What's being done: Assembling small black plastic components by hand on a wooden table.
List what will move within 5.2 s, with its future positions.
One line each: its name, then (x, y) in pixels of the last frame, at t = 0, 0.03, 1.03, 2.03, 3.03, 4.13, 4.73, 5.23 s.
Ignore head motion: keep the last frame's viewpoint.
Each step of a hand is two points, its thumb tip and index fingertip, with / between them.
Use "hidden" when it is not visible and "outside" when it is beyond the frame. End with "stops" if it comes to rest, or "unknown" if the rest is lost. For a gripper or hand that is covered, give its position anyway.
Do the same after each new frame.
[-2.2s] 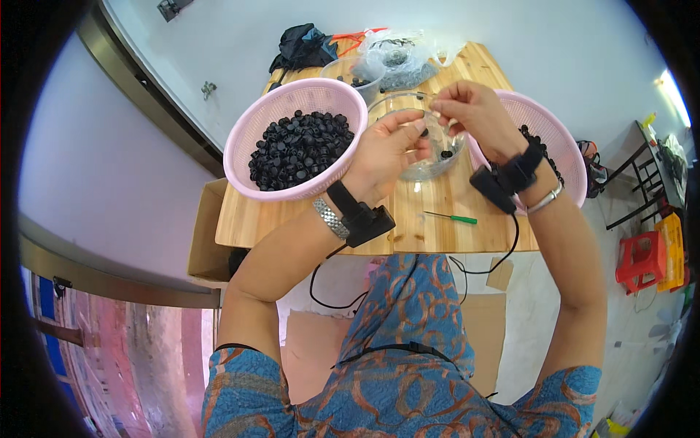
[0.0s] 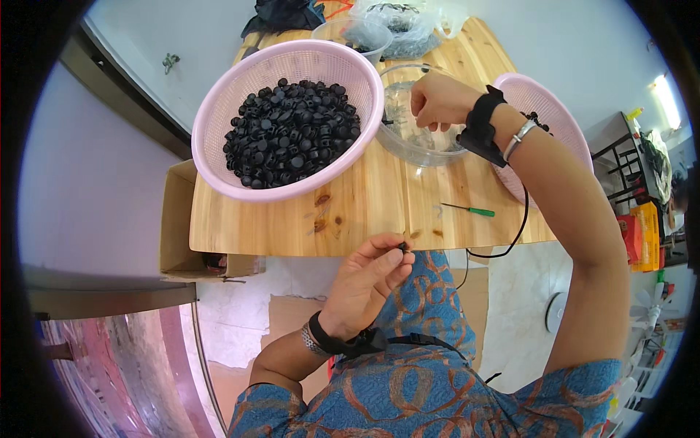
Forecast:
black plastic cap: (402, 247) (404, 246) (437, 217) (499, 249) (474, 252) (476, 242) (482, 256) (489, 264)
left hand: (391, 255)/(399, 240) (391, 253)/(399, 239) (425, 228)/(429, 209) (488, 256)/(495, 237) (466, 255)/(473, 242) (468, 252)/(475, 228) (472, 265)/(482, 239) (479, 274)/(483, 254)
right hand: (424, 124)/(427, 119) (424, 123)/(426, 117) (475, 226)/(472, 222) (520, 258)/(522, 249) (529, 145)/(528, 143) (492, 264)/(499, 245) (484, 268)/(496, 255) (490, 273)/(496, 257)

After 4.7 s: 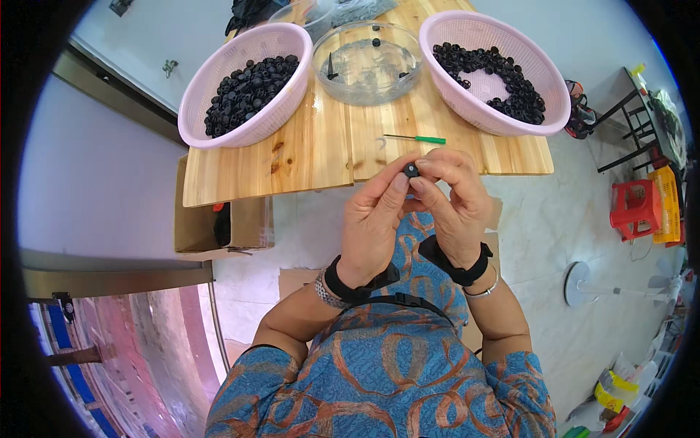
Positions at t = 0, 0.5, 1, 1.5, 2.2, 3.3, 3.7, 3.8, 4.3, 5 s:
black plastic cap: (411, 170) (422, 178) (432, 186) (447, 192) (460, 182) (422, 187) (424, 188) (425, 189) stops
black plastic ring housing: hidden hidden hidden hidden (413, 175) (396, 175) (405, 180) stops
left hand: (398, 179)/(412, 155) (409, 189)/(414, 169) (414, 195)/(418, 182) (430, 203)/(434, 187) (407, 188)/(411, 161) (391, 188)/(393, 160) (398, 192)/(402, 168) (398, 192)/(402, 168) (397, 189)/(404, 167) (398, 191)/(407, 170)
right hand: (418, 185)/(424, 166) (427, 190)/(428, 170) (428, 201)/(432, 177) (445, 204)/(450, 183) (464, 193)/(462, 174) (424, 200)/(431, 182) (429, 201)/(436, 184) (430, 201)/(437, 184) (431, 201)/(438, 190) (433, 203)/(442, 192)

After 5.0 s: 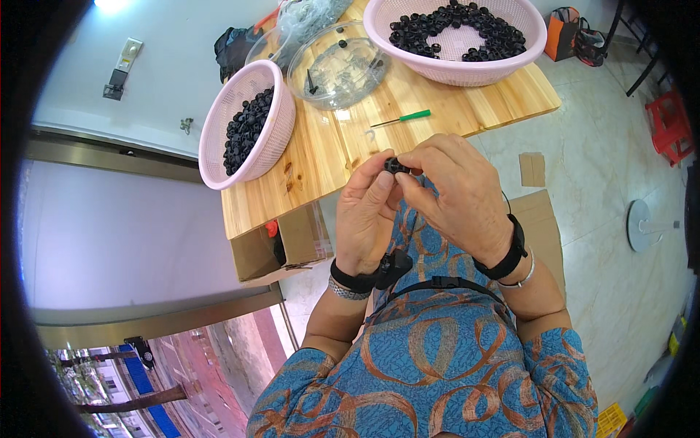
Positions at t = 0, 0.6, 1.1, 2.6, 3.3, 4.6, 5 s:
black plastic cap: (404, 169) (398, 169) (395, 173) (375, 157) hidden hidden hidden
black plastic ring housing: (392, 165) (394, 168) (394, 173) (375, 157) hidden hidden hidden
left hand: (383, 177)/(388, 153) (385, 180)/(388, 155) (387, 185)/(390, 164) (357, 163)/(365, 145) (243, 53)/(244, 52) (255, 31)/(263, 28) (274, 180)/(283, 168)
right hand: (414, 178)/(416, 164) (414, 180)/(419, 170) (412, 181)/(416, 174) (417, 187)/(427, 160) (418, 172)/(423, 155) (382, 115)/(383, 98) (332, 75)/(334, 65)

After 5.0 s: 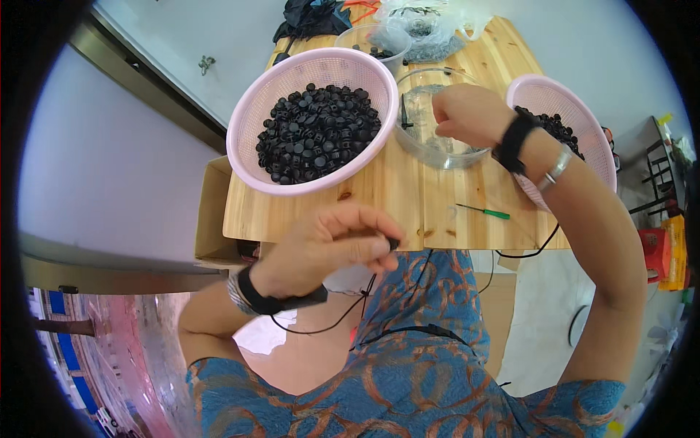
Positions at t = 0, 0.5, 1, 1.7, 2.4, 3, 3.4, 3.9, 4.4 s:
black plastic cap: (392, 243) (375, 273) (385, 250) (421, 172) (458, 121) (467, 182) (493, 226) (508, 240) (513, 244)
left hand: (382, 242)/(394, 229) (366, 274)/(376, 267) (373, 251)/(386, 242) (409, 175)/(419, 162) (449, 111)/(453, 108) (457, 191)/(462, 170) (482, 234)/(487, 214) (498, 247)/(505, 228) (504, 250)/(508, 234)
right hand: (446, 129)/(450, 120) (445, 148)/(451, 143) (437, 122)/(443, 122) (453, 112)/(447, 107) (471, 86)/(464, 81) (512, 185)/(505, 175) (511, 225)/(505, 213) (526, 244)/(524, 234) (525, 253)/(528, 248)

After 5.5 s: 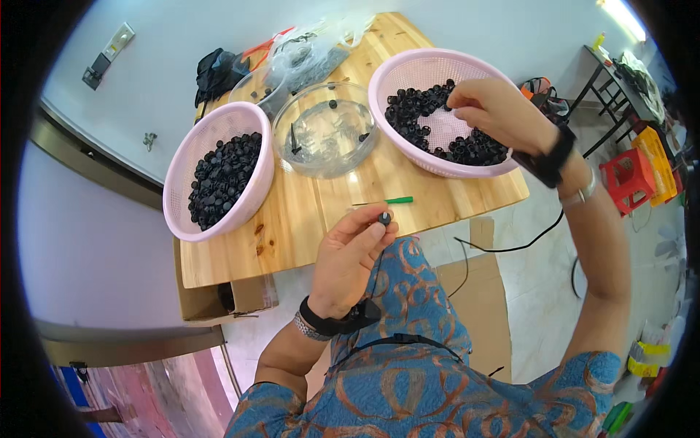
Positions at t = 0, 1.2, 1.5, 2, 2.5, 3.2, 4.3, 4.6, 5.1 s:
black plastic cap: (385, 218) (364, 222) (376, 233) (389, 249) (391, 252) (415, 248) (392, 262) (383, 264) (383, 265)
black plastic ring housing: (447, 107) (372, 232) (386, 245) (398, 263) (385, 254) (368, 243) (366, 250) (366, 253) (370, 255)
left hand: (376, 230)/(379, 207) (357, 233)/(360, 211) (369, 247)/(371, 222) (379, 260)/(386, 236) (381, 265)/(381, 243) (360, 254)/(361, 233) (348, 252)/(368, 238) (349, 254)/(369, 242) (352, 258)/(370, 243)
right hand: (463, 115)/(458, 110) (390, 243)/(383, 223) (394, 254)/(392, 233) (402, 255)/(394, 243) (399, 264)/(395, 241) (416, 259)/(419, 239) (396, 271)/(401, 256) stops

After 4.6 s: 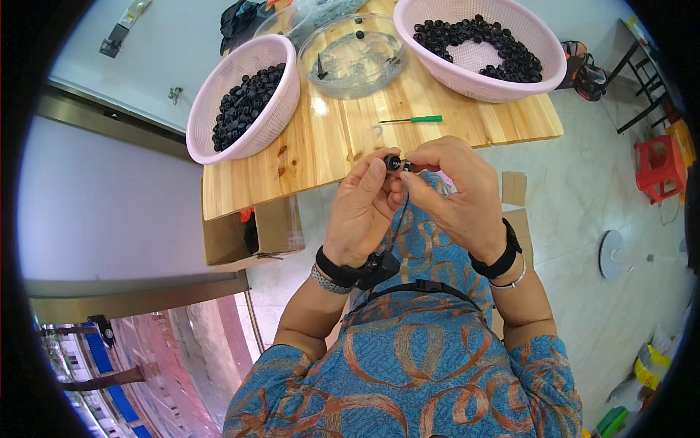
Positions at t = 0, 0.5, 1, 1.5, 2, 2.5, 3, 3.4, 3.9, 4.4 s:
black plastic cap: (408, 166) (408, 169) (413, 170) (413, 172) (413, 173) (408, 172) (405, 169) (404, 173) (417, 188) (423, 193)
black plastic ring housing: (392, 162) (396, 165) (398, 166) (401, 166) (405, 170) (405, 171) (401, 168) (402, 173) (417, 188) (423, 193)
left hand: (373, 161)/(394, 152) (375, 166)/(396, 154) (378, 170)/(398, 155) (380, 170)/(400, 154) (389, 175)/(399, 157) (395, 178)/(402, 161) (387, 173)/(395, 158) (394, 178)/(398, 162) (396, 181)/(413, 178) (406, 187)/(420, 189)

